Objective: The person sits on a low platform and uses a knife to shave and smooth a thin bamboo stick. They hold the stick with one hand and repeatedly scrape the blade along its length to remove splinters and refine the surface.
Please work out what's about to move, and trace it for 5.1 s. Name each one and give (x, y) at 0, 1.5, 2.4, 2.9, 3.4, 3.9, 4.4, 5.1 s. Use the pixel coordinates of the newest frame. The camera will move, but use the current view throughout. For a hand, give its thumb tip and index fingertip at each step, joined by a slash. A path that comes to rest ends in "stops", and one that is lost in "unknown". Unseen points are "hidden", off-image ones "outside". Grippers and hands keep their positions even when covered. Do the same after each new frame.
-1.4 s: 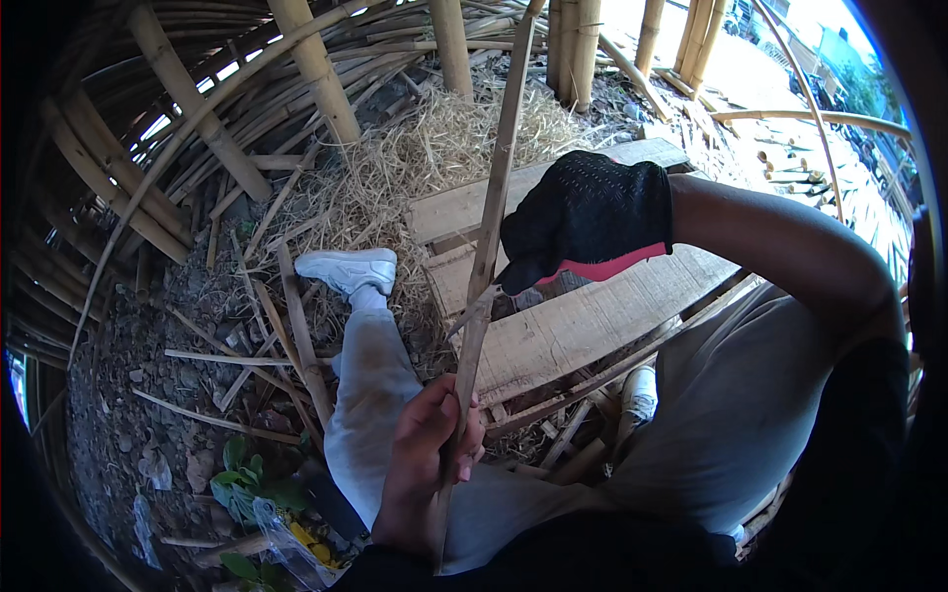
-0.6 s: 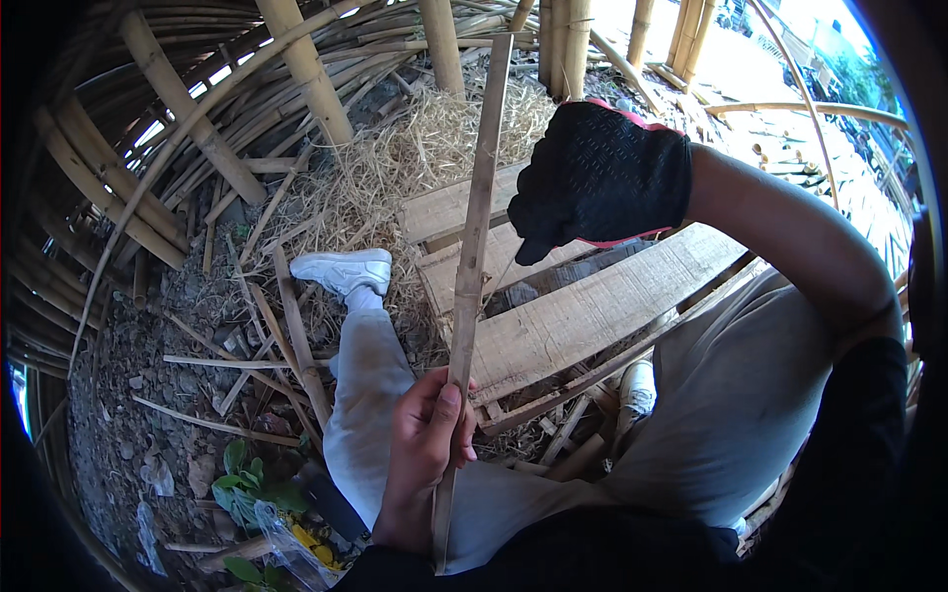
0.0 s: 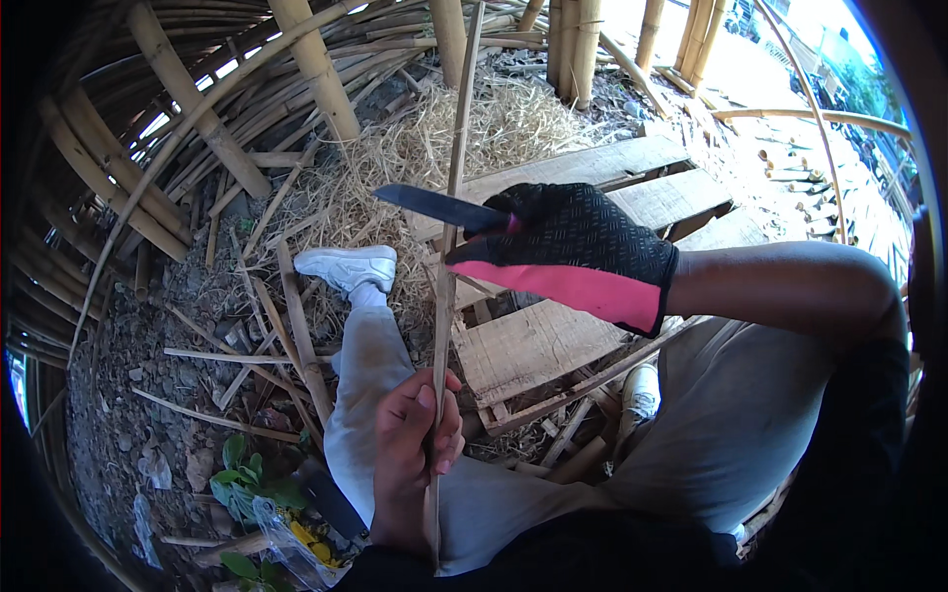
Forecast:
thin split bamboo stick: (446, 289) (580, 270) (558, 265) (560, 287) (535, 270) (539, 244) (545, 247) (552, 252)
small knife: (456, 212) (611, 163) (615, 150) (596, 178) (571, 159) (581, 62) (590, 72) (571, 101)
thin bamboo fibre strand: hidden (606, 206) (562, 193) (546, 176) (529, 160) (525, 153) (521, 156) (527, 170)
left hand: (415, 386)/(453, 385) (574, 290)/(566, 288) (562, 175)/(560, 182) (570, 163)/(563, 175) (530, 149)/(521, 150) (505, 144)/(516, 143) (508, 143)/(512, 148) (510, 153)/(523, 155)
right hand: (474, 269)/(478, 253) (626, 174)/(601, 146) (625, 175)/(622, 197) (589, 187)/(607, 223) (572, 173)/(578, 202) (575, 116)/(588, 151) (568, 132)/(590, 158) (549, 149)/(586, 174)

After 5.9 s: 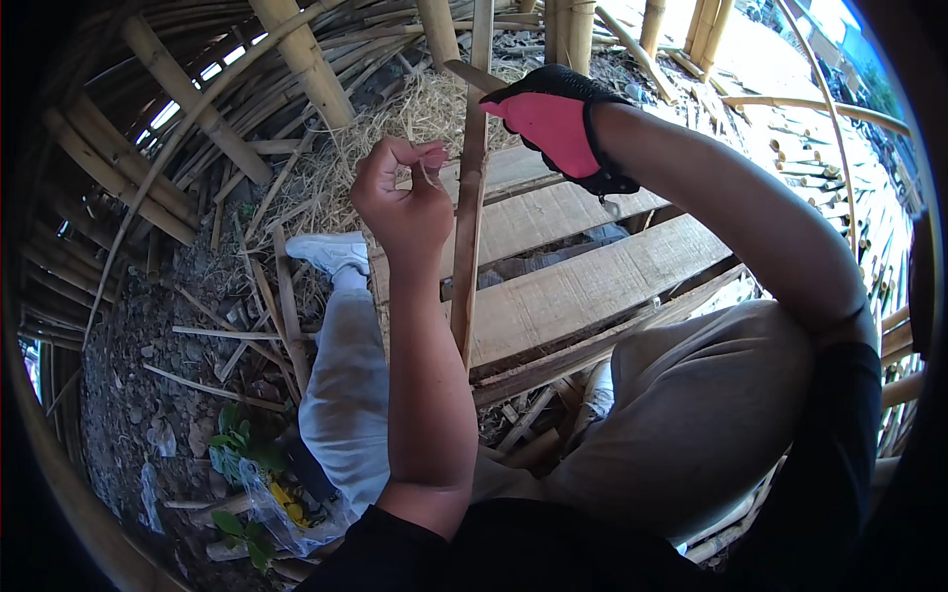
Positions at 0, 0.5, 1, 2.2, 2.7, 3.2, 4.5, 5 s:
thin split bamboo stick: (467, 252) (467, 259) (463, 259) (453, 253) (458, 254) (468, 216) (547, 263) (547, 263)
small knife: (486, 83) (475, 155) (477, 100) hidden hidden hidden (466, 96) (508, 13)
thin bamboo fibre strand: (431, 170) (442, 171) (438, 160) (456, 162) hidden hidden (467, 244) hidden
left hand: (426, 151)/(427, 158) (440, 144)/(431, 159) (415, 141)/(418, 155) (421, 137)/(444, 164) (425, 136)/(451, 167) (421, 147)/(451, 176) (491, 251)/(488, 236) (460, 196)/(458, 199)
right hand: (459, 176)/(493, 187) (472, 184)/(482, 186) (484, 128)/(490, 118) (476, 136)/(521, 140) (464, 140)/(506, 130) (451, 127)/(496, 117) (484, 43)/(491, 106) (527, 11)/(505, 49)

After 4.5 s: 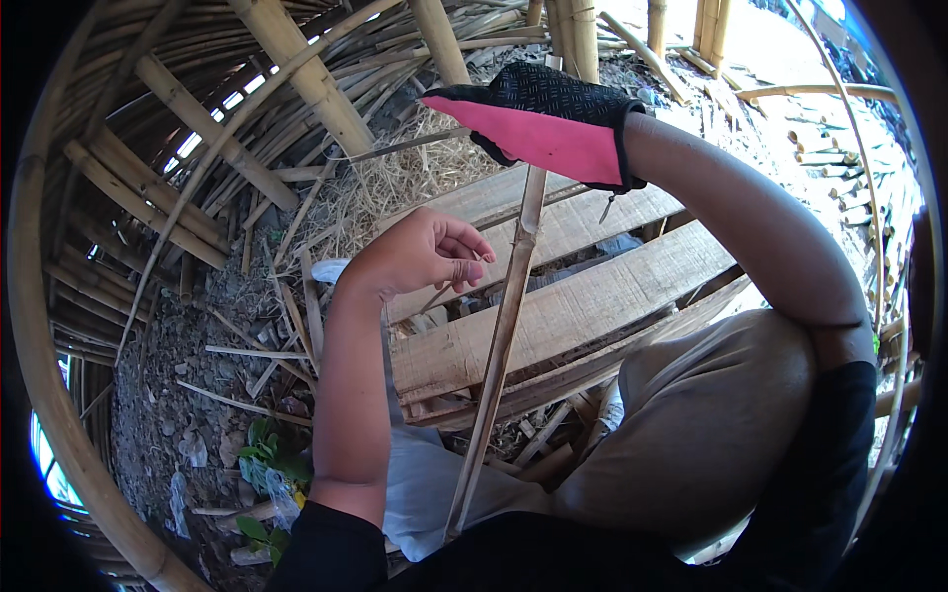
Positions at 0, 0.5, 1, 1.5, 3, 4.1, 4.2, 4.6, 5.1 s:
thin split bamboo stick: (511, 303) (511, 303) (520, 299) (534, 270) (447, 292) (494, 330) (470, 361) (425, 345) (345, 358)
small knife: (437, 136) (467, 48) (498, 85) (524, 119) hidden (459, 298) (435, 352) (446, 337) (449, 328)
left hand: (483, 279)/(482, 264) (451, 228)/(455, 228) (510, 354)/(504, 331) (475, 383)/(508, 386) (430, 349)/(454, 365) (442, 361)/(507, 414) (443, 354)/(501, 393) (448, 378)/(475, 409) (395, 393)/(419, 423)
right hand: (445, 84)/(465, 142) (480, 45)/(475, 82) (503, 217)/(501, 192) (549, 133)/(546, 107) (487, 280)/(475, 272) (492, 287)/(505, 258) (473, 323)/(481, 303) (477, 318)/(479, 297) (491, 297)/(477, 284)

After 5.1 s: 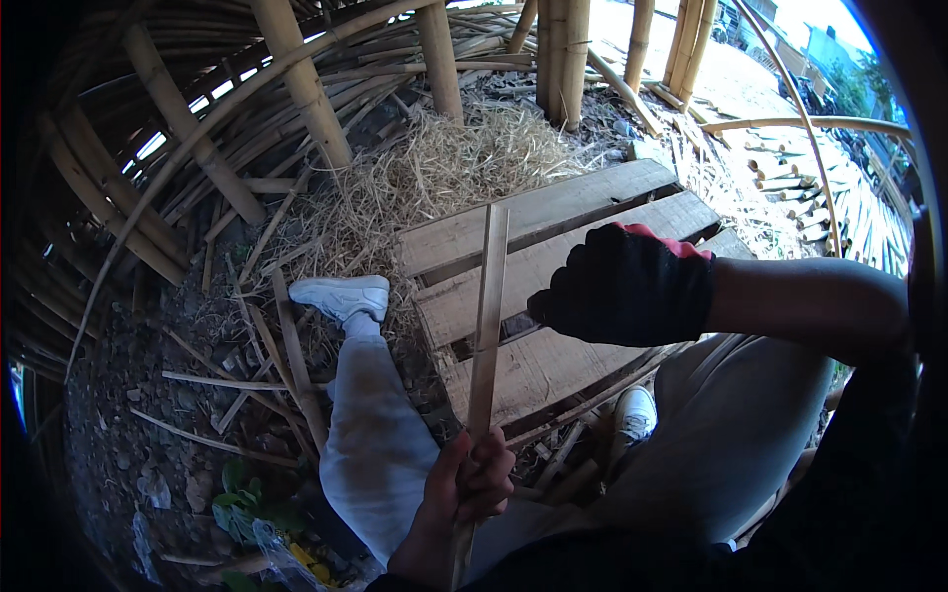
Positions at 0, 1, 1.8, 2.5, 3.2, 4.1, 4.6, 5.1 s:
thin split bamboo stick: (481, 388) (497, 403) (489, 405) (493, 406) (511, 412) stops
small knife: (529, 347) (515, 333) (508, 366) (518, 311) (506, 406) (515, 265) (509, 291) (502, 320)
left hand: (455, 429)/(481, 459) (473, 446)/(505, 456) (479, 444)/(503, 467) (472, 448)/(501, 469) (490, 453)/(512, 471) (473, 447)/(500, 480) (477, 452)/(502, 485) (488, 454)/(509, 468)
right hand: (567, 312)/(550, 299) (542, 335)/(560, 320) (521, 340)/(557, 344) (504, 307)/(521, 286) (504, 320)/(535, 318) (521, 234)/(571, 264) (593, 123)/(619, 136) (535, 317)/(538, 297)

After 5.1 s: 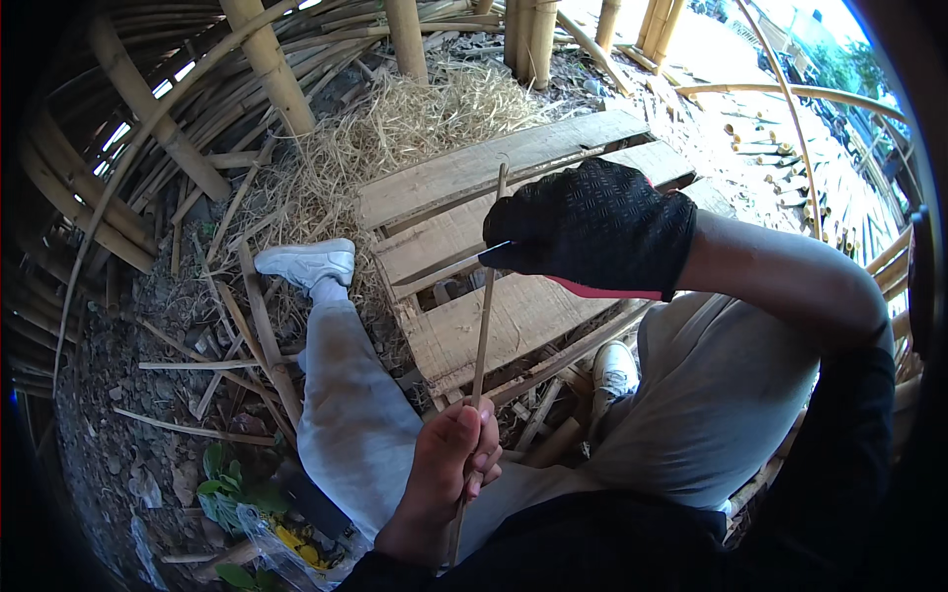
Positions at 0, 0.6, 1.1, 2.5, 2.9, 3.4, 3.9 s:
thin split bamboo stick: (480, 360) (470, 362) (460, 360) (447, 359) (455, 361) (459, 360) (396, 353)
small knife: (474, 258) (486, 263) (489, 205) (473, 224) (465, 151) (453, 213) (444, 265)
left hand: (464, 407)/(488, 423) (472, 410)/(485, 415) (457, 403)/(478, 423) (422, 410)/(446, 437) (430, 409)/(454, 437) (420, 421)/(446, 451) (374, 408)/(399, 435)
right hand: (510, 253)/(513, 233) (515, 294)/(535, 270) (517, 251)/(523, 224) (516, 193)/(543, 175) (490, 172)/(534, 157) (559, 76)/(591, 104) (499, 261)/(484, 238)

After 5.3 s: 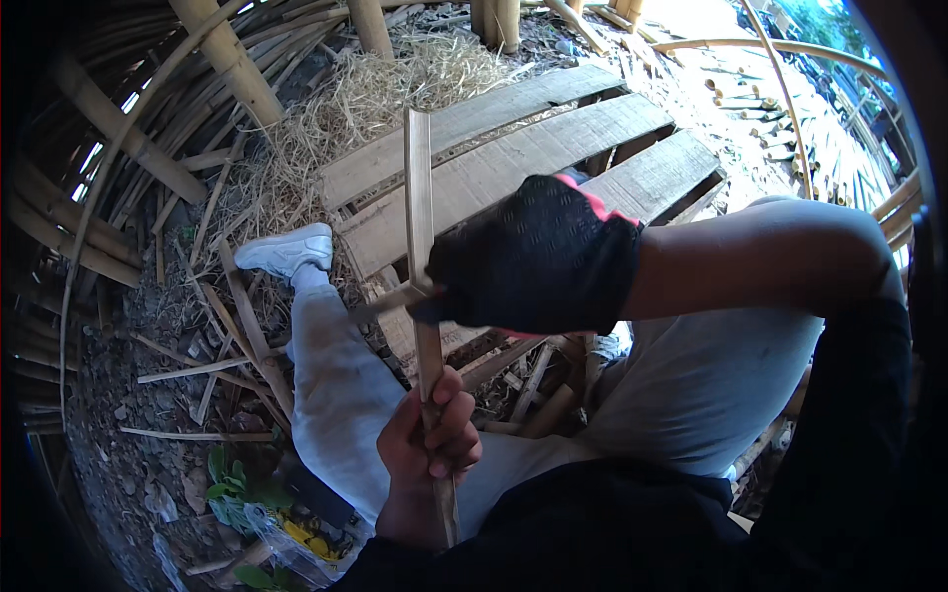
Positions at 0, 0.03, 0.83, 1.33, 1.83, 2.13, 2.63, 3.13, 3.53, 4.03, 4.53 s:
thin split bamboo stick: (427, 326) (442, 317) (432, 322) (432, 327) (424, 342) (429, 345) (434, 341) (439, 342) (445, 338) (452, 359) (468, 291)
small knife: (412, 295) (434, 317) (420, 311) (418, 322) (423, 311) (432, 233) (421, 281) (433, 293) (512, 68) (433, 332) (420, 224)
left hand: (403, 383)/(436, 400) (405, 383)/(438, 401) (397, 383)/(429, 401) (405, 383)/(432, 401) (406, 388)/(429, 403) (410, 385)/(434, 402) (411, 387)/(434, 404) (417, 386)/(438, 404) (409, 393)/(436, 415) (426, 383)/(464, 397) (438, 384)/(459, 418)
right hand: (450, 306)/(466, 281) (458, 309)/(467, 282) (457, 297)/(459, 272) (447, 281)/(470, 257) (454, 298)/(488, 257) (461, 248)/(485, 222) (456, 252)/(487, 225) (459, 229)/(484, 201) (499, 90)/(545, 93) (470, 352)/(484, 289) (456, 260)/(484, 200)

